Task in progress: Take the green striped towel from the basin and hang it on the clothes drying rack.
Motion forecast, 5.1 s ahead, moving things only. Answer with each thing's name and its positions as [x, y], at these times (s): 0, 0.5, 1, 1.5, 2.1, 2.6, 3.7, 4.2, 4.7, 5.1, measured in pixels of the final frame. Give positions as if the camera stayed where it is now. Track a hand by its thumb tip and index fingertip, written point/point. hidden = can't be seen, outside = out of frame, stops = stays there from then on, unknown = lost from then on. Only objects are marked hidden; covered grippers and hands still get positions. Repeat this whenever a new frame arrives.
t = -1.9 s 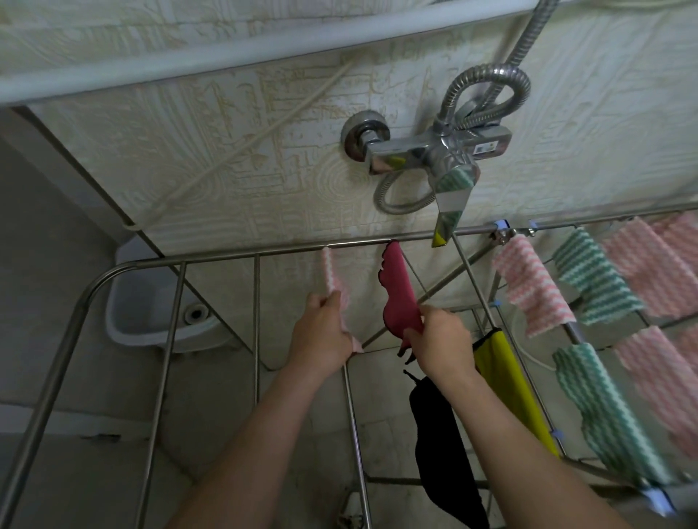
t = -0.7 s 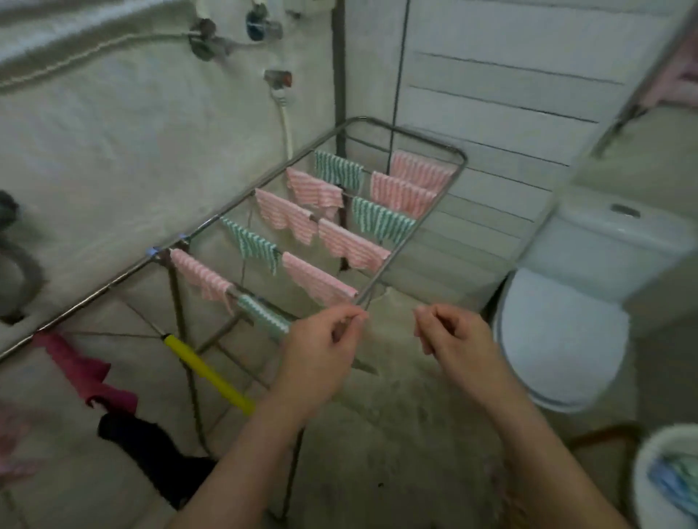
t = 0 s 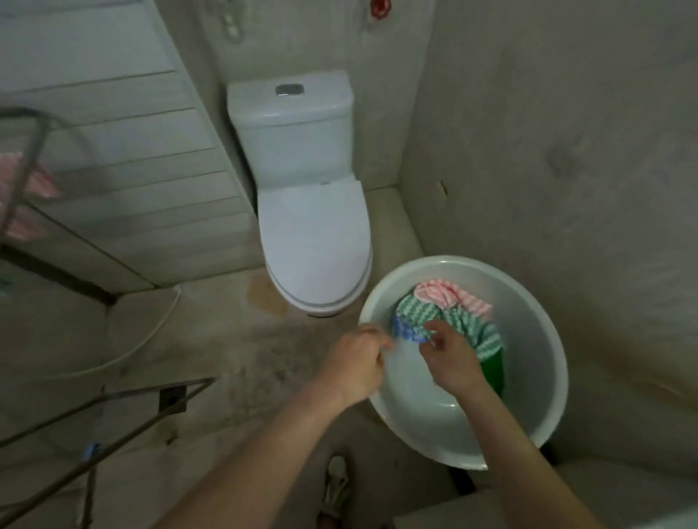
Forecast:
green striped towel: [428, 314] [428, 319] [435, 320] [406, 337] [292, 321] [86, 332] outside outside outside outside
green striped towel: [471, 330] [465, 326] [475, 322] [450, 319] [318, 357] [136, 348] outside outside outside outside
left hand: [375, 353]/[393, 342] [412, 340]/[416, 327] [415, 309]/[422, 300] [396, 302]/[417, 300] [269, 359]/[283, 334] outside outside outside outside outside
right hand: [420, 346]/[422, 327] [464, 343]/[459, 344] [482, 326]/[471, 327] [412, 318]/[405, 296] [307, 268]/[319, 304] [107, 252]/[137, 299] outside outside outside outside

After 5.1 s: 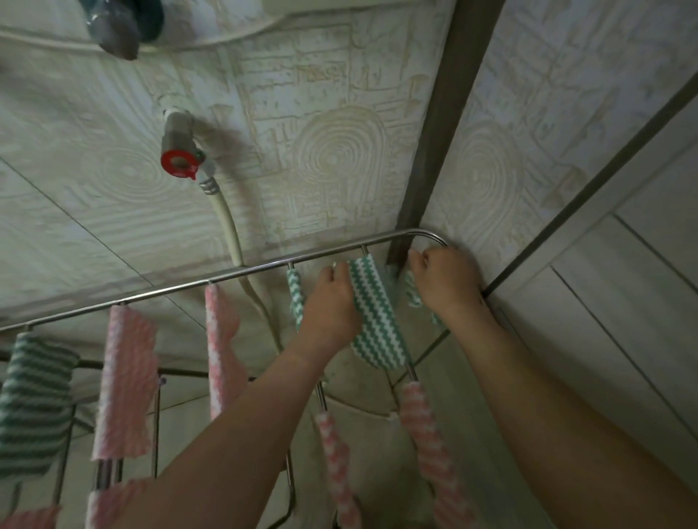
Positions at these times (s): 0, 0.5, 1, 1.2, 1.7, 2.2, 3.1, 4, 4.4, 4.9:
green striped towel: [374, 311] [376, 295] [366, 273] [375, 282] [383, 282] stops
green striped towel: [414, 290] [414, 293] [414, 297] [414, 299] [140, 512] hidden hidden outside outside outside
left hand: [350, 305]/[348, 266] [356, 302]/[347, 259] [402, 328]/[395, 290] [401, 324]/[387, 283] [186, 399]/[197, 426] outside unknown
right hand: [412, 246]/[423, 268] [379, 284]/[389, 299] [394, 305]/[395, 314] [408, 282]/[399, 259] [230, 317]/[216, 329] outside unknown

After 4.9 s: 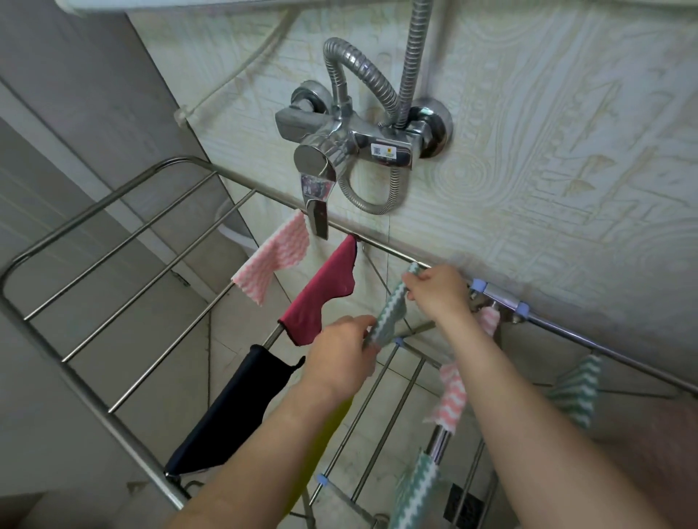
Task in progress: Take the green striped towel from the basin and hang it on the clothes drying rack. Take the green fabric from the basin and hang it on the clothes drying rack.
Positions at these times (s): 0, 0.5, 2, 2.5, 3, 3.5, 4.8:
green striped towel: [392, 310] [385, 317] [375, 318] stops
left hand: [375, 339]/[378, 321] [370, 356]/[372, 322] [381, 470]/[394, 462] outside unknown
right hand: [405, 270]/[406, 291] [388, 300]/[382, 306] outside outside unknown

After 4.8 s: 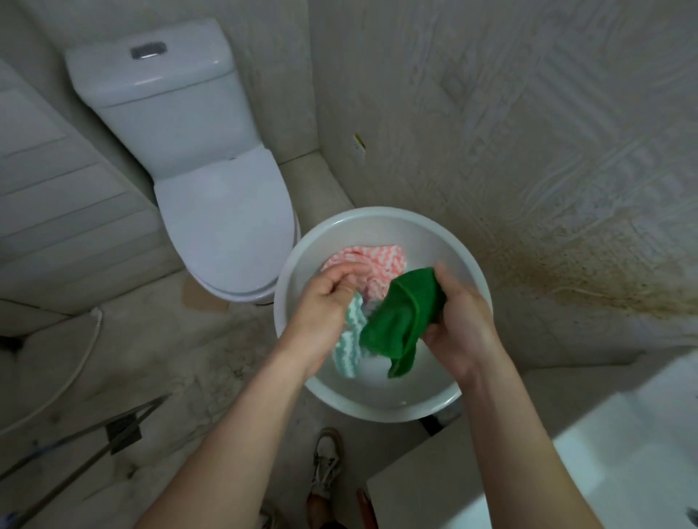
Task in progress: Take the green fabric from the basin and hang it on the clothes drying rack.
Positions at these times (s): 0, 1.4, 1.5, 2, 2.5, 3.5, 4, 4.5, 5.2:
green striped towel: [350, 335] outside outside hidden hidden hidden hidden hidden hidden
green fabric: [404, 316] [81, 488] outside outside hidden hidden outside outside hidden
left hand: [359, 278]/[378, 271] outside outside unknown
right hand: [431, 261]/[408, 272] [77, 381]/outside outside unknown

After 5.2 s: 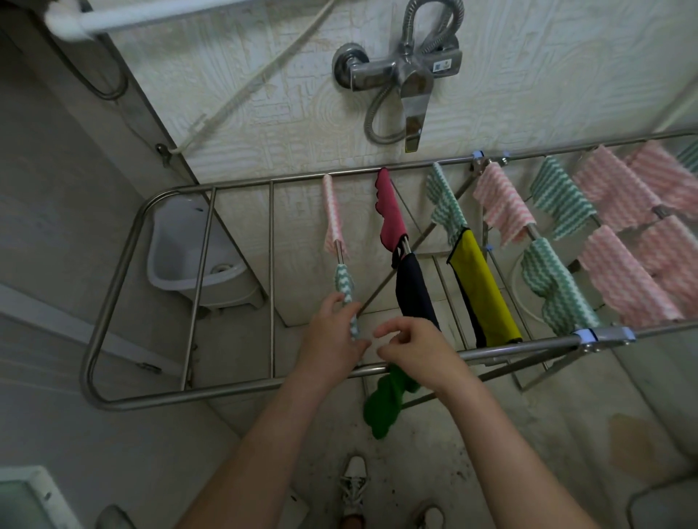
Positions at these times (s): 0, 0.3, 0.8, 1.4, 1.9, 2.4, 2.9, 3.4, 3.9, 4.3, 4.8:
green striped towel: [346, 297] [339, 322] stops
green fabric: [387, 399] [419, 377] [384, 415] [266, 322] [218, 284] [260, 337] [265, 324] [265, 324] [259, 319] [279, 321] [262, 318]
left hand: [369, 334]/[359, 297] [413, 380]/[409, 365] [366, 362]/[381, 363] [203, 298]/[175, 297] [133, 310]/[149, 294] [199, 325]/[203, 331] [214, 294]/[223, 297] [251, 302]/[257, 305] [254, 276]/[261, 276] [248, 307]/[263, 288] [253, 289]/[268, 282]
right hand: [376, 347]/[371, 335] [399, 342]/[386, 322] [413, 357]/[388, 310] [246, 165]/[256, 142] [284, 236]/[288, 232] [316, 310]/[320, 310] [314, 283]/[314, 291] [271, 291]/[277, 292] [278, 291]/[270, 289] [263, 292]/[256, 288] [248, 261]/[247, 278]

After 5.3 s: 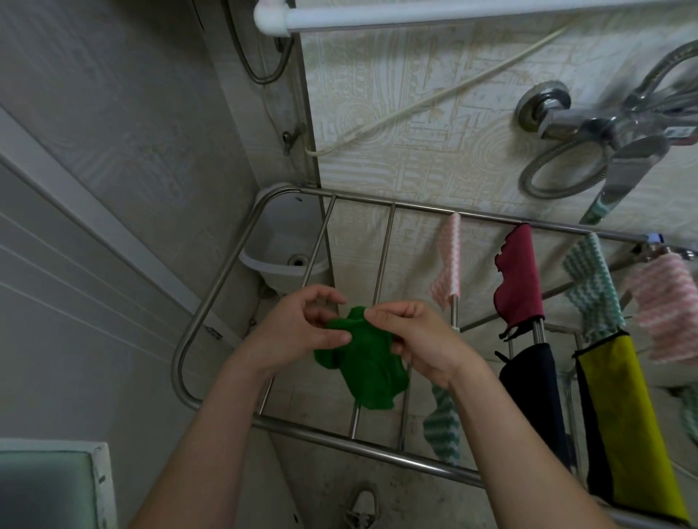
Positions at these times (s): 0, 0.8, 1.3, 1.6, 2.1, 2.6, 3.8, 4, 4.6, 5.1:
green fabric: [366, 358] [368, 343] [401, 287] [404, 312] [357, 316] [373, 325] [338, 357] [348, 342] [359, 336] [366, 361]
left hand: [353, 341]/[347, 310] [373, 317]/[364, 330] [382, 308]/[386, 313] [384, 328]/[355, 336] [309, 320]/[295, 322] [326, 363]/[303, 343] [267, 354]/[280, 336] [275, 332]/[278, 315] [365, 374]/[359, 361] [376, 383]/[374, 340]
right hand: [367, 317]/[353, 321] [373, 305]/[362, 300] [413, 253]/[410, 245] [422, 257]/[432, 250] [373, 264]/[381, 247] [378, 276]/[380, 251] [372, 327]/[374, 334] [377, 297]/[378, 312] [369, 299]/[370, 310] [396, 319]/[390, 302]

